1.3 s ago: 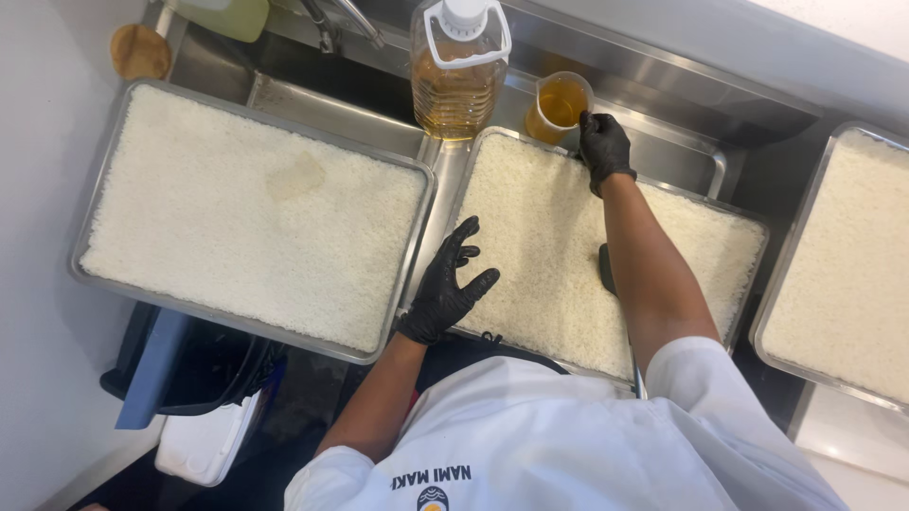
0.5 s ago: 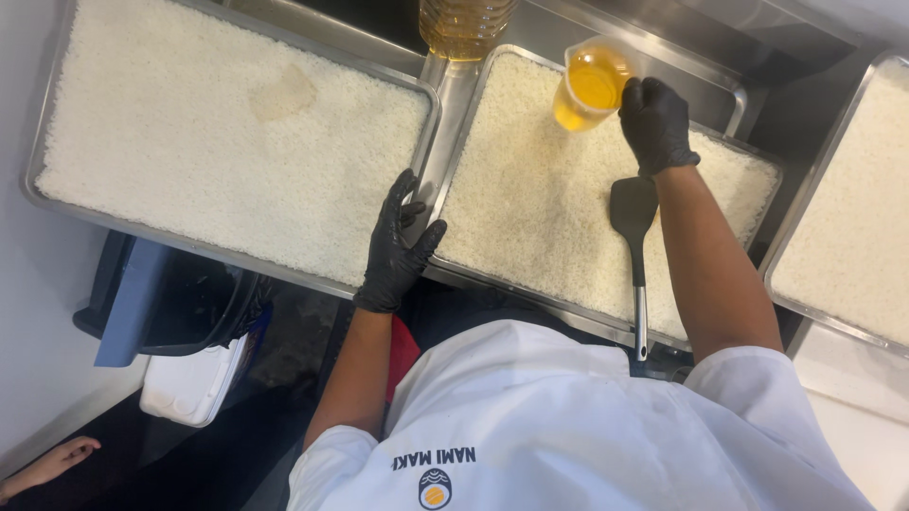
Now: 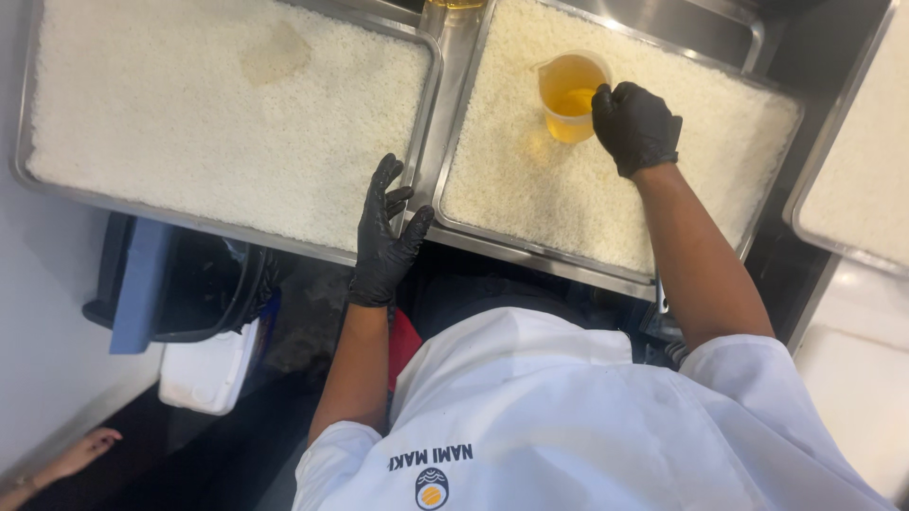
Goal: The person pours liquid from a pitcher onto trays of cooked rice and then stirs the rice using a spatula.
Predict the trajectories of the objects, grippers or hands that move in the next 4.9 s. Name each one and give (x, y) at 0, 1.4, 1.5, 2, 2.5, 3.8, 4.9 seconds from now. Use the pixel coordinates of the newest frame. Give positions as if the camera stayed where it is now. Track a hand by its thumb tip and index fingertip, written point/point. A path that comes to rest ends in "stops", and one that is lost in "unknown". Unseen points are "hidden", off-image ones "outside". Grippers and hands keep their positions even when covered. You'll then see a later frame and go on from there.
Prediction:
clear plastic measuring pitcher: (572, 95) (719, 244) (712, 219) (720, 127) (699, 233) (724, 279) (747, 229)
black spatula with metal handle: hidden (685, 191) (690, 189) (633, 223) (652, 164) (681, 170) (674, 158)
left hand: (432, 211)/(389, 156) (688, 308)/(686, 306) (677, 305)/(662, 314) (537, 315)/(527, 301) (529, 262)/(536, 242) (543, 242)/(543, 242) (552, 242)/(551, 242)
right hand: (602, 92)/(609, 113) (695, 238)/(710, 258) (690, 208)/(702, 229) (710, 105)/(711, 133) (683, 229)/(695, 254) (704, 283)/(710, 299) (742, 217)/(744, 238)

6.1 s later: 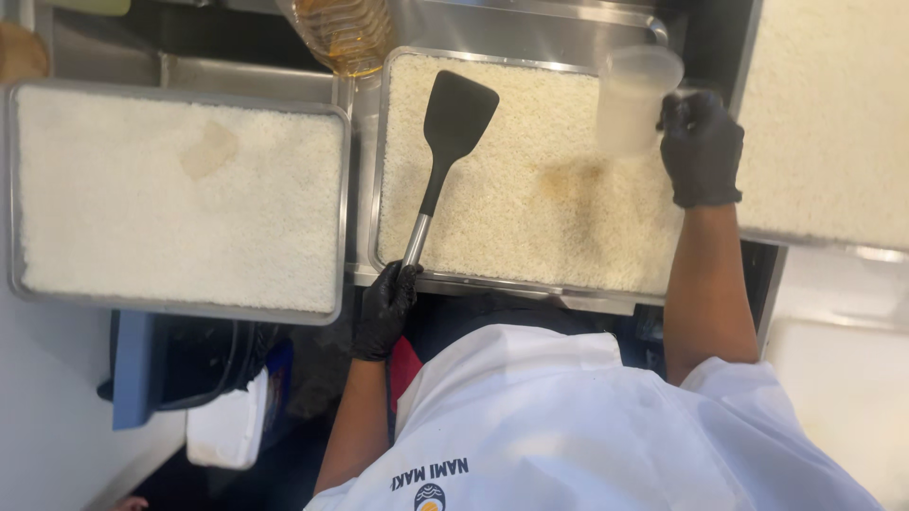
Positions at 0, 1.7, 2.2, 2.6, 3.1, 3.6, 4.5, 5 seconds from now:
clear plastic measuring pitcher: (635, 99) outside stops
large clear plastic bottle with white handle: (345, 31) outside (473, 22) (559, 40) (632, 121) (631, 99) (638, 79) (644, 77)
black spatula with metal handle: (443, 159) (418, 169) stops
left hand: (414, 273)/(420, 269) outside unknown
right hand: (670, 96)/(676, 109) (536, 18)/(542, 7) (455, 115)/(442, 105) (498, 63)/(481, 52) (636, 102)/(620, 82) (663, 89)/(650, 72) (691, 75)/(676, 59) (693, 67)/(686, 53)

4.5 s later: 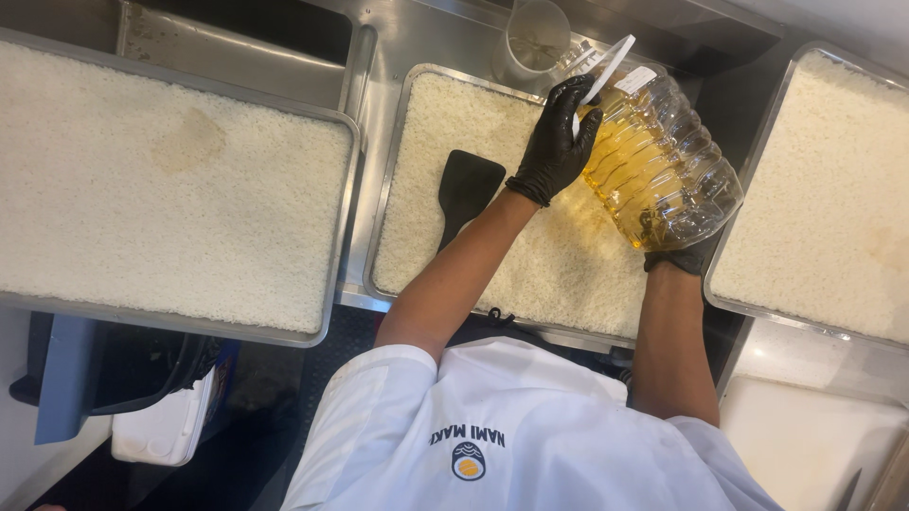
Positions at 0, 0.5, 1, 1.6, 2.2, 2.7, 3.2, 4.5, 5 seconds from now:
large clear plastic bottle with white handle: (653, 153) (661, 153) (666, 153) (673, 151) (678, 151) (659, 162) (714, 253) outside (583, 467)
left hand: (597, 113)/(590, 79) (596, 115)/(590, 80) (598, 115)/(591, 82) (599, 114)/(594, 83) (600, 113)/(595, 80) (611, 112)/(607, 77) (807, 218)/(777, 186) outside (640, 503)/(662, 491)
right hand: (709, 168)/(697, 149) (715, 164)/(709, 148) (757, 189)/(728, 158) (771, 189)/(738, 156) (779, 190)/(744, 155) (720, 181)/(701, 161) (700, 226)/(675, 201) (594, 459)/(571, 440) (606, 453)/(591, 441)

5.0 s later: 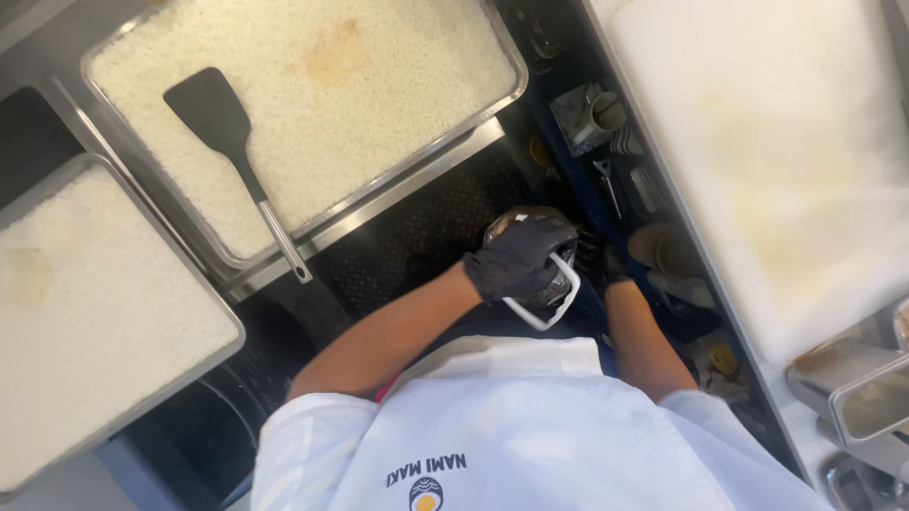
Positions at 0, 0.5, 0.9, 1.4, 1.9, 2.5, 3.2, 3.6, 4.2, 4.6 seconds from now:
large clear plastic bottle with white handle: (533, 260) (537, 159) hidden hidden hidden hidden hidden hidden hidden hidden
left hand: (560, 267)/(576, 236) (543, 157)/(547, 142) (482, 236)/(473, 233) (486, 175)/(488, 158) (412, 133)/(388, 111) (321, 149)/(295, 124) (306, 6)/outside outside outside outside
right hand: (581, 215)/(571, 212) (552, 153)/(545, 143) (523, 118)/(525, 116) (512, 111)/(512, 105) (441, 132)/(428, 133) outside outside outside outside outside

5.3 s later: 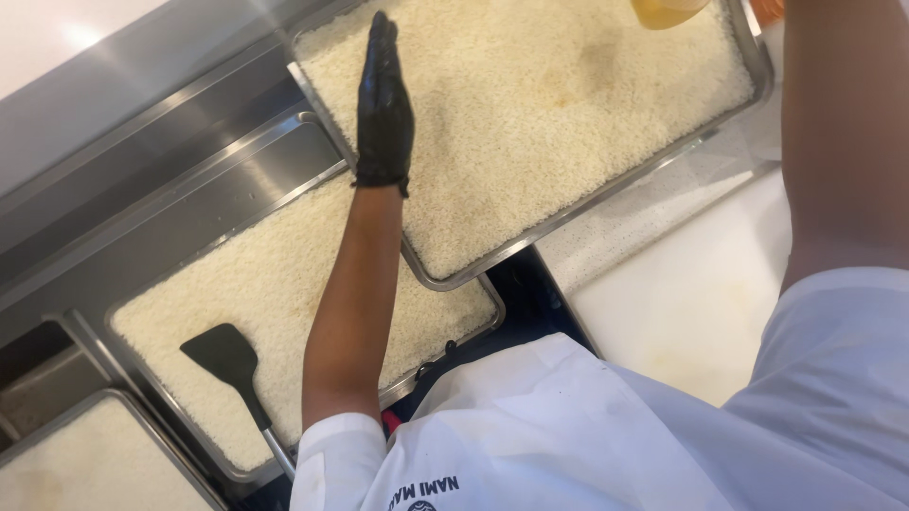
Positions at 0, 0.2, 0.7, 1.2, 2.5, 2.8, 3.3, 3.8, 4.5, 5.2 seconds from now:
clear plastic measuring pitcher: (668, 11) (736, 29) (732, 121) (613, 127) (677, 93) (666, 74) (387, 111) (188, 188) (121, 280) (121, 280)
black spatula with metal handle: (244, 386) (244, 386) (244, 386) (244, 386) (244, 386) (244, 386) (244, 386) (244, 386) (239, 412) (679, 126)
left hand: (383, 64)/(395, 25) (392, 100)/(397, 60) (355, 185)/(355, 140) (375, 222)/(375, 182) (342, 304)/(339, 264) (351, 307)/(336, 270) (263, 447)/(232, 431) outside (304, 456)/(288, 468) (369, 240)/(374, 244)
right hand: (672, 2)/(700, 32) (714, 23)/(740, 56) (755, 85)/(771, 122) (615, 96)/(648, 119) (636, 133)/(702, 130) (614, 135)/(679, 127) (389, 101)/(419, 123) (150, 208)/(171, 213) (313, 410)/(315, 413) (675, 185)/(678, 171)

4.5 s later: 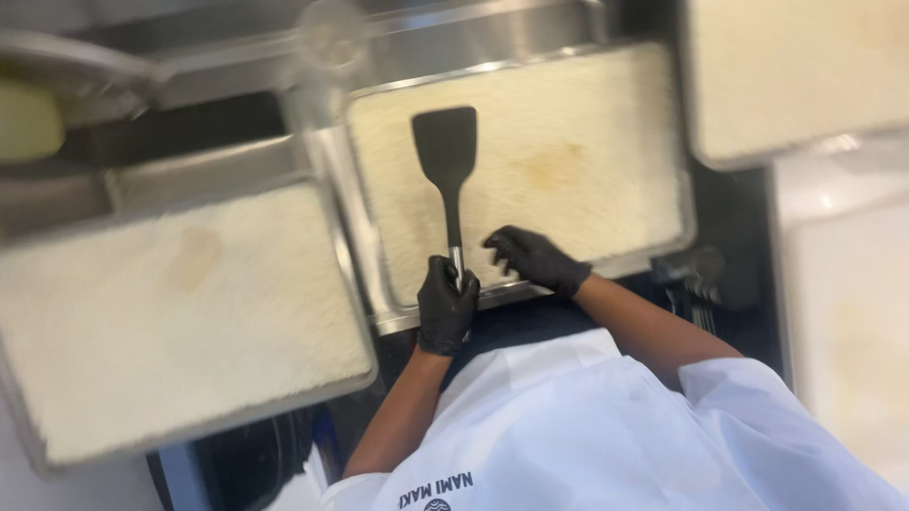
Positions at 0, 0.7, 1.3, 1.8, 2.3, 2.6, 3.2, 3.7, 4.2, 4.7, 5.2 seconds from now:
black spatula with metal handle: (450, 192) outside outside outside outside outside outside outside outside outside outside
left hand: (471, 272)/(452, 272) (642, 133)/(636, 141) (678, 117)/(672, 128) (676, 117)/(669, 126) (681, 117)/(672, 127) (687, 106)/(676, 118) (684, 116)/(675, 124) (691, 107)/(679, 116) (686, 106)/(677, 114) stops
right hand: (496, 240)/(485, 246) outside outside outside outside outside outside outside outside outside outside

